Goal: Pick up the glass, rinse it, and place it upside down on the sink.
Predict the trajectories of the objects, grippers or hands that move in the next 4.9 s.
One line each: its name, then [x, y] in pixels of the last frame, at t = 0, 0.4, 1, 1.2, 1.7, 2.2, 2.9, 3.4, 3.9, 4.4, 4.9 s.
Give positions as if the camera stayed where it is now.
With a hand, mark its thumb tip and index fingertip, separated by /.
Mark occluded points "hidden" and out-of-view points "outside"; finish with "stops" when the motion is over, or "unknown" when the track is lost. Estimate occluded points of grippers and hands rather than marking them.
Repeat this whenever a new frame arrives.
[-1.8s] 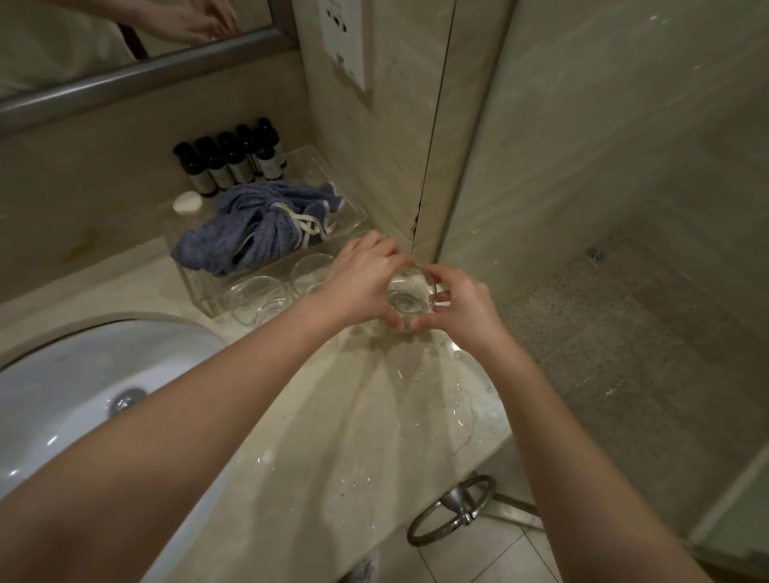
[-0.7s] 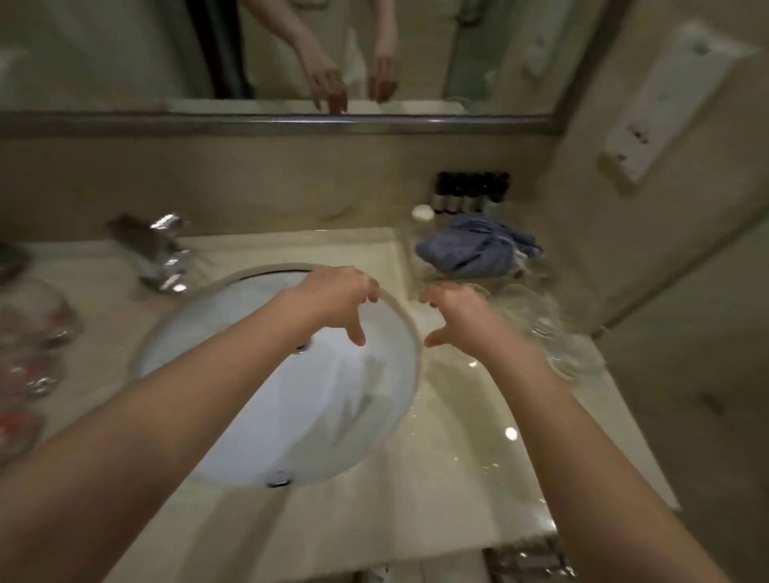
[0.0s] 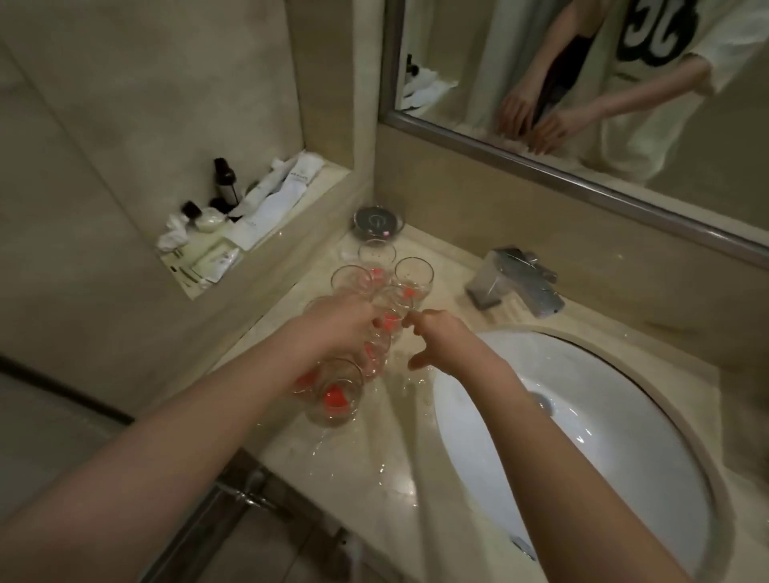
clear drinking glass: [373, 352] [373, 352] [387, 363] [414, 381] [503, 364] [511, 357] [526, 352] [534, 347] [539, 356] stops
left hand: [371, 370]/[382, 327] [375, 367]/[387, 322] [395, 368]/[395, 337] [425, 390]/[426, 339] [522, 373]/[514, 333] [530, 361]/[520, 329] [543, 353]/[528, 323] [549, 344]/[535, 322] [542, 345]/[539, 334] [546, 345]/[553, 350] [546, 350]/[551, 353]
right hand: [408, 365]/[404, 319] [389, 365]/[384, 319] [393, 372]/[403, 335] [427, 388]/[435, 351] [521, 362]/[517, 347] [559, 284]/[558, 278] [559, 275]/[553, 271] [561, 295]/[555, 300] [560, 350]/[533, 360] [559, 335]/[536, 355] [559, 345]/[535, 360]

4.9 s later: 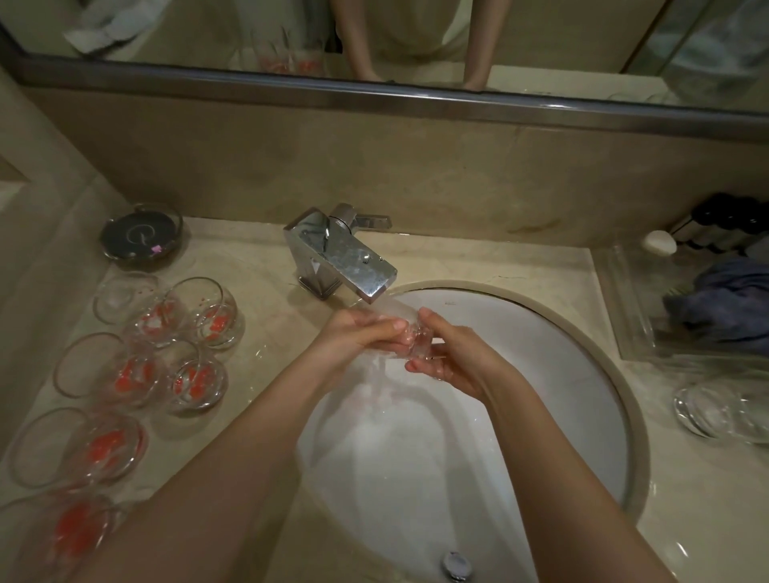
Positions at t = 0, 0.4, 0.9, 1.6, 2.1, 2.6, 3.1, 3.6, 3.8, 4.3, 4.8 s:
left hand: [403, 327]/[410, 328] [406, 334]/[409, 321] [404, 312]/[417, 310] [410, 323]/[417, 322] [399, 325]/[409, 316] [403, 327]/[409, 317] [402, 330]/[407, 321] [408, 312]/[384, 298] [397, 302]/[379, 289] [371, 300]/[377, 301] [376, 300]/[381, 302]
right hand: [417, 313]/[402, 337] [422, 305]/[402, 334] [420, 309]/[405, 327] [420, 307]/[399, 338] [403, 335]/[406, 311] [407, 327]/[405, 312] [408, 334]/[412, 321] [415, 311]/[398, 329] [406, 299]/[380, 320] [409, 310]/[377, 324] [393, 297]/[366, 320]

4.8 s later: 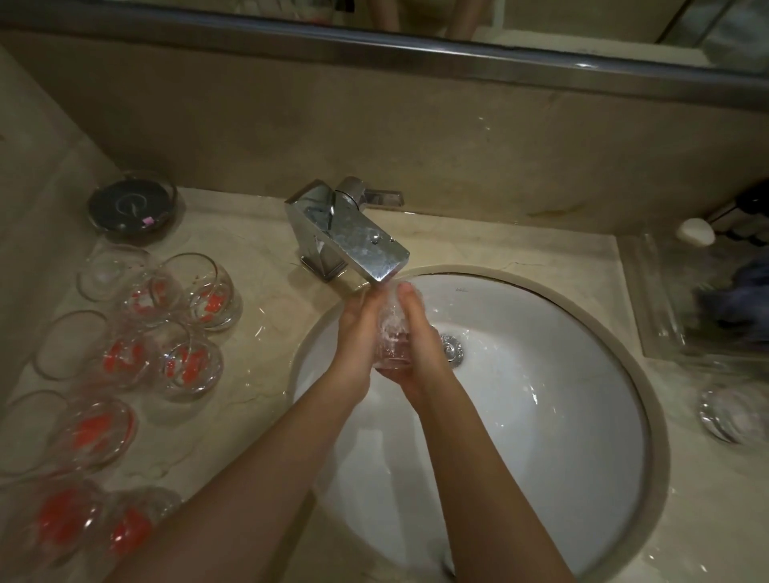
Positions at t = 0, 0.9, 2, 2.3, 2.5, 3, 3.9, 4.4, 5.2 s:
clear drinking glass: [393, 328] [393, 332] [388, 349] [402, 365] [429, 395] [503, 452] outside outside outside
left hand: [384, 284]/[389, 286] [389, 295]/[385, 286] [405, 325]/[382, 307] [399, 321]/[401, 326] [431, 345]/[430, 363] [533, 401]/[526, 420] outside outside outside
right hand: [402, 281]/[371, 305] [404, 291]/[365, 310] [376, 228]/[388, 202] [412, 318]/[422, 288] [436, 346]/[439, 359] [527, 404]/[515, 425] outside outside outside

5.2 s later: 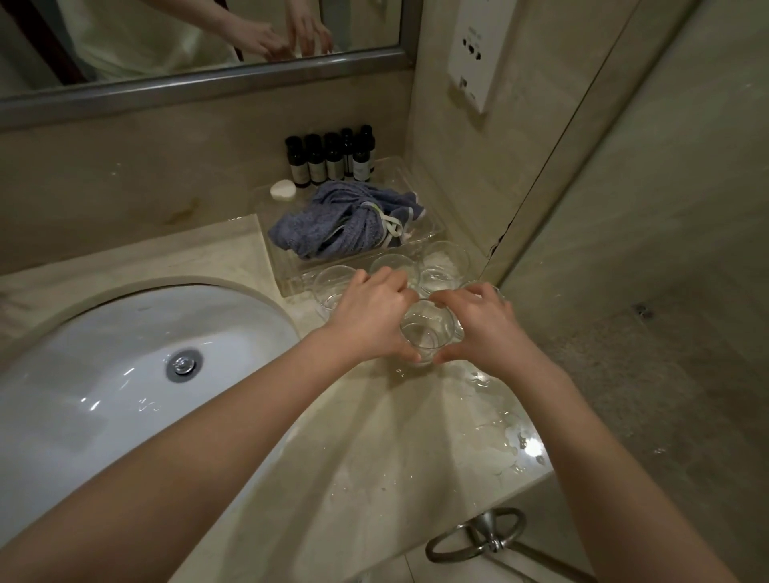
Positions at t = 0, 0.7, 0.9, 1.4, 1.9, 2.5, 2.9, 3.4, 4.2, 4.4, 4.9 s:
clear drinking glass: [427, 329] [385, 290] [385, 290] hidden hidden hidden hidden hidden hidden hidden hidden
left hand: [429, 353]/[417, 289] [357, 358]/[354, 293] [201, 387]/[202, 324] outside outside outside outside outside outside outside outside
right hand: [429, 353]/[428, 289] [391, 344]/[385, 280] [261, 354]/[245, 293] outside outside outside outside outside outside outside [50, 312]/[50, 345]

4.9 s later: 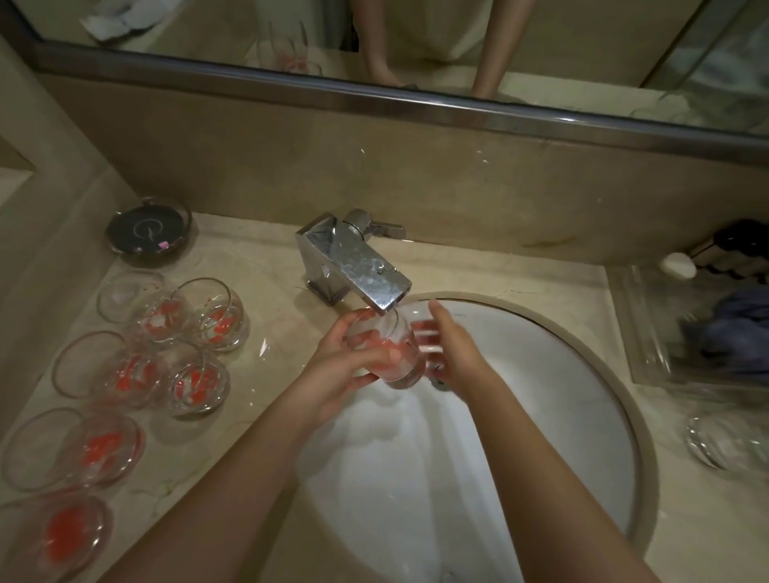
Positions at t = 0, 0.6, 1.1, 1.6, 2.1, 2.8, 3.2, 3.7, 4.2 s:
clear drinking glass: [389, 349] [400, 343] [402, 341] [408, 339] [414, 342] [408, 344] [411, 344] [413, 354] [417, 354]
left hand: [398, 355]/[382, 311] [406, 319]/[418, 331] [398, 320]/[413, 321] [410, 330]/[419, 320] [415, 336]/[427, 328] [406, 335]/[418, 329] [411, 339]/[426, 335] [417, 343]/[426, 344] [427, 340]/[433, 337]
right hand: [428, 303]/[408, 330] [409, 337]/[412, 325] [412, 332]/[410, 325] [418, 320]/[414, 313] [427, 307]/[412, 333] [415, 340]/[414, 321] [415, 353]/[412, 317] [423, 326]/[410, 348] [427, 337]/[420, 341]

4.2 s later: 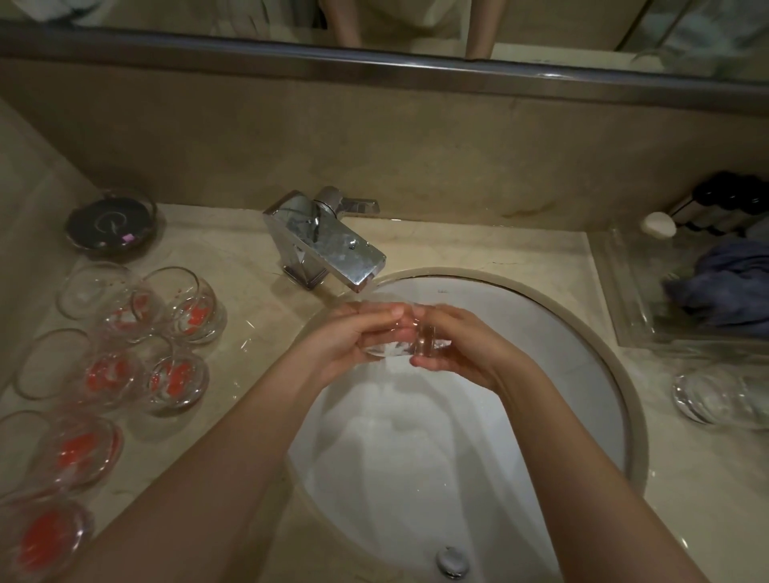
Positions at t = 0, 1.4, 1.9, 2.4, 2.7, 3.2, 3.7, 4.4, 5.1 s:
clear drinking glass: [398, 331] [395, 329] [388, 321] [378, 336] [374, 318] [370, 333] stops
left hand: [407, 316]/[414, 313] [401, 318]/[407, 313] [388, 309]/[394, 304] [380, 329]/[386, 325] [383, 299]/[359, 287] [372, 293]/[358, 290] [365, 304]/[370, 307] [368, 295]/[358, 298] [359, 289]/[375, 304]
right hand: [408, 314]/[402, 319] [408, 297]/[390, 330] [400, 301]/[390, 320] [398, 303]/[383, 336] [398, 319]/[364, 344] [389, 298]/[361, 313] [384, 296]/[353, 321] [375, 295]/[347, 317] [383, 293]/[355, 315]

